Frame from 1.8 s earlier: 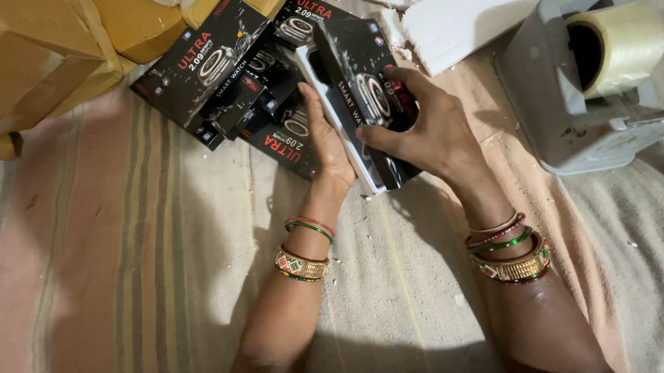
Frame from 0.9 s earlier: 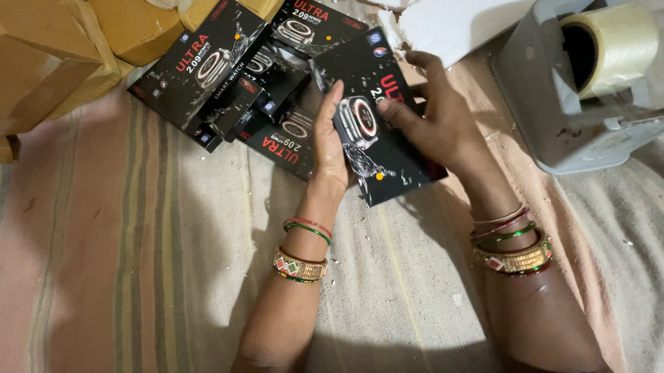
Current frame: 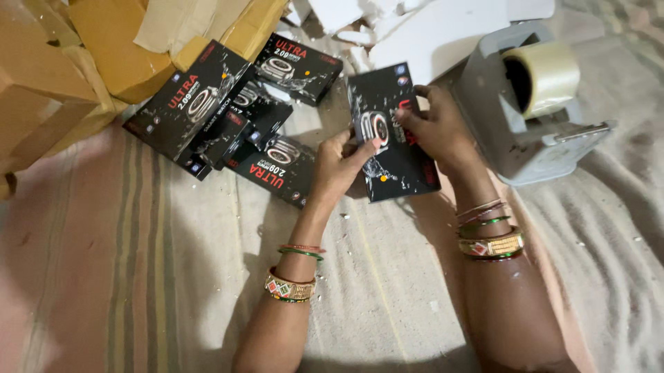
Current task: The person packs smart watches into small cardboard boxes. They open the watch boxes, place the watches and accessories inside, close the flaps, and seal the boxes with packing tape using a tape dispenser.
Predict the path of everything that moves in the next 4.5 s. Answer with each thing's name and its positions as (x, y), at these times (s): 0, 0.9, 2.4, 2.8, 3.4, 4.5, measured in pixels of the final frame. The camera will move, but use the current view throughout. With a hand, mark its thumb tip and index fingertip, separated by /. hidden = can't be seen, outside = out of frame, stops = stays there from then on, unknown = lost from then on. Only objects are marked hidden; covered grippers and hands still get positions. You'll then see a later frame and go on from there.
black smart watch box: (393, 132) (385, 149) (387, 137) (383, 141) (382, 152) (405, 156)
small brown cardboard box: hidden outside (408, 38) stops
left hand: (377, 142)/(374, 134) (373, 151)/(345, 122) (375, 146)/(347, 119) (372, 149)/(343, 125) (371, 158)/(346, 135) (386, 162)/(357, 133)
right hand: (399, 114)/(409, 96) outside unknown

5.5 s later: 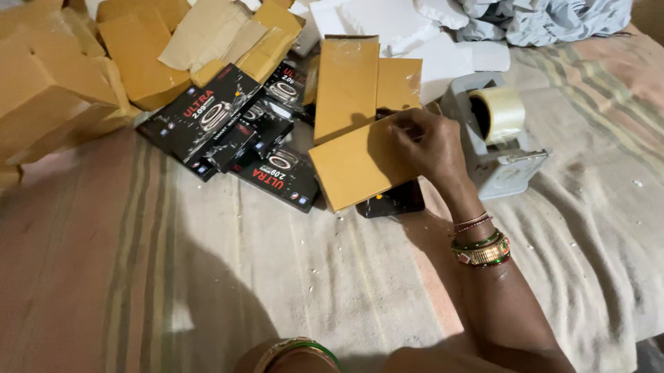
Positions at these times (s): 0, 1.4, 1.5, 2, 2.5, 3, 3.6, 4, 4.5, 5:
black smart watch box: (390, 200) (390, 200) (390, 200) (390, 200) (390, 200) (390, 200) (390, 200) (388, 157) (542, 31) (541, 47)
small brown cardboard box: (368, 161) (378, 155) (374, 158) (367, 144) (333, 143) (282, 163) (322, 166) (330, 171) (351, 176) (379, 163)
left hand: (388, 221)/(384, 209) (347, 126)/(339, 114) (347, 137)/(317, 113) (340, 148)/(319, 121) (331, 173)/(309, 125) (337, 176)/(328, 131) (298, 125)/(270, 111) (323, 142)/(299, 100) (357, 154)/(331, 115) (402, 169)/(377, 122)
right hand: (393, 130)/(397, 118) (407, 125)/(420, 104) (407, 127)/(424, 103) (417, 114)/(427, 84) (374, 155)/(365, 152) (356, 165)/(345, 152) (381, 154)/(409, 118) (384, 150)/(394, 134) (523, 97)/(492, 75) (522, 99)/(485, 97)

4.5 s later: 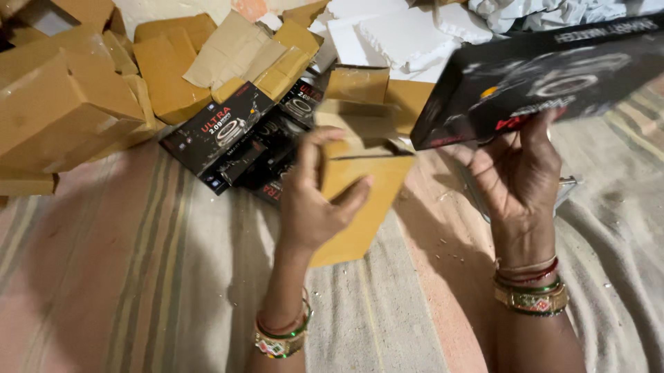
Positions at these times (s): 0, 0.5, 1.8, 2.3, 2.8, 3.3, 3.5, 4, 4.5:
black smart watch box: (539, 83) (541, 102) (508, 112) (481, 121) (373, 161) (345, 156) (350, 175) (376, 177) hidden
small brown cardboard box: (358, 199) (388, 187) (365, 208) (363, 208) (358, 196) (344, 191) (381, 198) stops
left hand: (365, 176)/(340, 137) (412, 193)/(386, 146) (310, 156)/(318, 137) (315, 155)/(329, 134) (305, 146)/(320, 133) (290, 135)/(301, 131) (320, 148)/(330, 142) (340, 168)/(337, 142) (350, 154)/(347, 144)
right hand: (546, 124)/(513, 99) (546, 125)/(504, 121) (499, 132)/(475, 123) (455, 152)/(471, 111) (410, 166)/(445, 93) (397, 154)/(395, 142) (433, 140)/(427, 147) (441, 163)/(434, 133) (421, 149)/(414, 145)

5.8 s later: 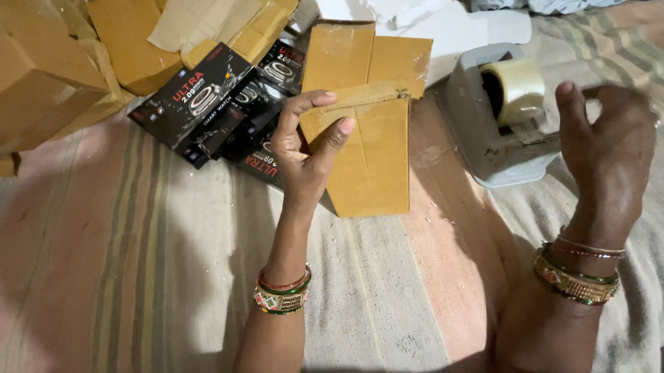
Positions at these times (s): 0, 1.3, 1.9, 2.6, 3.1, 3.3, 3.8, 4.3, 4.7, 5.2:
small brown cardboard box: (365, 153) (368, 164) (366, 175) (363, 173) (367, 172) (368, 164) (357, 173) (369, 171) (391, 132) (347, 129)
strip of clear tape: (547, 112) (532, 168) (369, 141) (348, 128) (356, 123) hidden hidden hidden hidden hidden
left hand: (348, 121)/(330, 102) (356, 130)/(334, 110) (332, 125)/(337, 111) (351, 127)/(340, 114) (354, 123)/(336, 111) (347, 125)/(331, 120) (298, 113)/(304, 113) (353, 126)/(336, 116) (386, 183)/(377, 146) (291, 114)/(293, 113)
right hand: (564, 89)/(585, 101) (536, 162)/(546, 165) (386, 146)/(395, 122) (361, 127)/(370, 126) (367, 132)/(373, 123) (383, 125)/(423, 106) (348, 137)/(327, 131) (367, 133)/(367, 115) (436, 60)/(438, 76) (375, 112)/(405, 76)

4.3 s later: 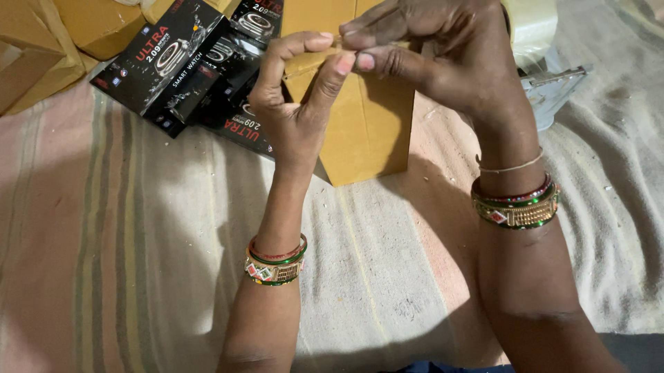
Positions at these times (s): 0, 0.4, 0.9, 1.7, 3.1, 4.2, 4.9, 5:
small brown cardboard box: (363, 112) (387, 75) (338, 80) (341, 67) (334, 98) (259, 58) (66, 297) (66, 297)
left hand: (342, 59)/(322, 48) (382, 135)/(370, 97) (272, 63)/(275, 65) (247, 60)/(260, 57) (291, 82)/(259, 59) (363, 113)/(367, 103) (255, 80)/(251, 70) (224, 79)/(218, 68)
right hand: (359, 59)/(359, 35) outside/(440, 0) (367, 57)/(400, 13) (454, 6)/(416, 4) (371, 70)/(409, 45) (335, 44)/(323, 38) (334, 63)/(339, 67) (304, 110)/(313, 105)

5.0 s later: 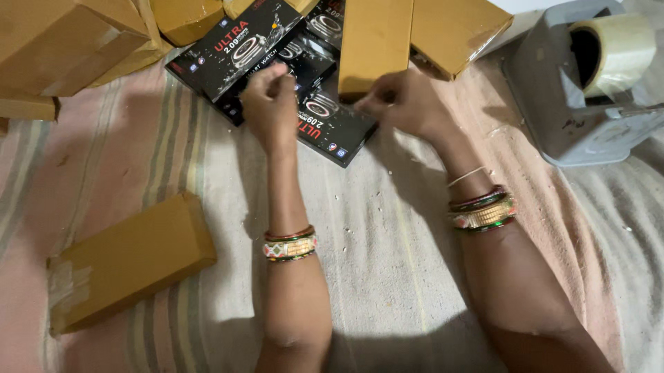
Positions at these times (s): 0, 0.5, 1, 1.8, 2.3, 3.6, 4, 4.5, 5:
black smart watch box: (330, 122) (377, 128) (440, 105) (449, 102) (431, 93) (506, 77) (486, 77) (477, 80) (477, 80)
white inner tray: hidden hidden hidden (410, 110) (393, 95) (407, 82) (313, 72) (310, 82) (338, 81)
long black watch strap: hidden hidden hidden hidden hidden (431, 119) (431, 119) (407, 140) (455, 117)
left hand: (288, 73)/(283, 61) (316, 69)/(317, 59) (399, 100)/(398, 97) (403, 99)/(400, 85) (390, 86)/(403, 84) (422, 103)/(376, 56) (275, 51)/(317, 28) (269, 57)/(313, 35) (294, 61)/(356, 41)
right hand: (361, 111)/(369, 107) (414, 176)/(407, 106) (428, 163)/(451, 85) (434, 135)/(442, 76) (423, 119)/(419, 76) (472, 80)/(498, 38) (475, 93)/(501, 48) (409, 146)/(396, 125) (448, 79)/(445, 89)

